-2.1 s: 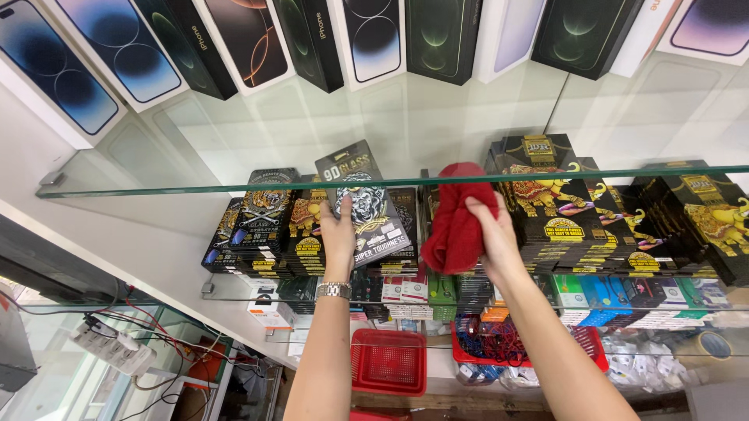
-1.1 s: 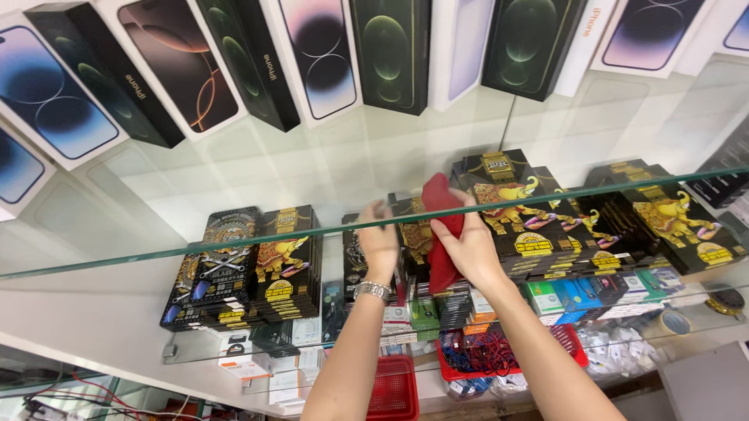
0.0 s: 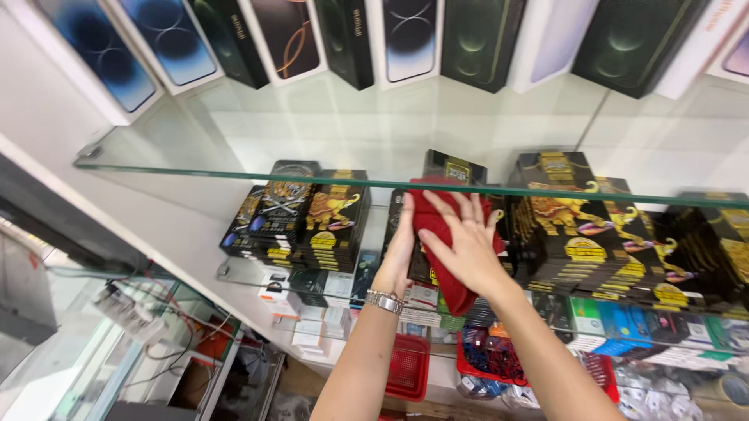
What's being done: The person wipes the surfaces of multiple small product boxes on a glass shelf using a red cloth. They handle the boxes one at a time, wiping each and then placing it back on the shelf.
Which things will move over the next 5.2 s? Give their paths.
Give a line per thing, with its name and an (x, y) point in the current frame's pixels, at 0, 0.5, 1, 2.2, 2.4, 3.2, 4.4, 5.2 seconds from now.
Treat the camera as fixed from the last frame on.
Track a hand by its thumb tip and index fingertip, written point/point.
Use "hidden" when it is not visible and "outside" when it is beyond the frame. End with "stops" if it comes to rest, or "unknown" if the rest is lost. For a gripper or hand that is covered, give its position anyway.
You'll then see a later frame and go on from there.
red cloth: (451, 240) (491, 188) (454, 218) (481, 228) stops
black and silver 9D glass box: (396, 228) (396, 228) hidden hidden hidden (366, 207) (323, 220) (323, 220)
black box with gold elephant: (451, 222) (426, 248) (433, 222) (392, 225) (396, 226) (317, 196) (407, 221) (405, 230)
left hand: (409, 199)/(434, 202) (424, 251)/(426, 227) (415, 219)/(419, 207) (375, 218)/(391, 220) (379, 219)/(395, 222) (295, 201)/(313, 197) (391, 227)/(384, 218) (453, 200)/(449, 187)
right hand: (421, 235)/(428, 192) (477, 168)/(501, 142) (455, 208)/(482, 181) (408, 263)/(415, 240) (412, 265)/(427, 229) (374, 243)/(378, 224) (406, 241)/(430, 223) (467, 239)/(487, 216)

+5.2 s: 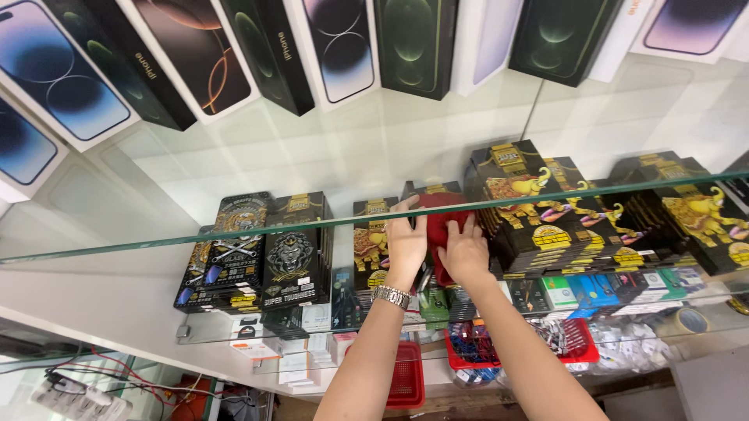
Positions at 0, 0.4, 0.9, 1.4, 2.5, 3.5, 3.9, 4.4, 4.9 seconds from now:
red cloth: (447, 228) (534, 191) (609, 213) (448, 217) (447, 254) (463, 246) stops
black box with gold elephant: (527, 196) (527, 196) (517, 197) (451, 274) (376, 231) (381, 242) stops
left hand: (421, 210)/(413, 198) (476, 196)/(465, 201) (488, 198)/(485, 195) (420, 260)/(431, 251) (357, 233)/(366, 227) (366, 240)/(357, 229) (359, 240)/(348, 232) (361, 239)/(357, 237) (359, 265)/(362, 265)
right hand: (441, 243)/(455, 217) (546, 207)/(572, 181) (627, 228)/(630, 204) (444, 237)/(441, 194) (449, 258)/(461, 230) (393, 302)/(387, 256) (394, 285)/(392, 252) (401, 283)/(396, 239) (393, 294)/(409, 270)

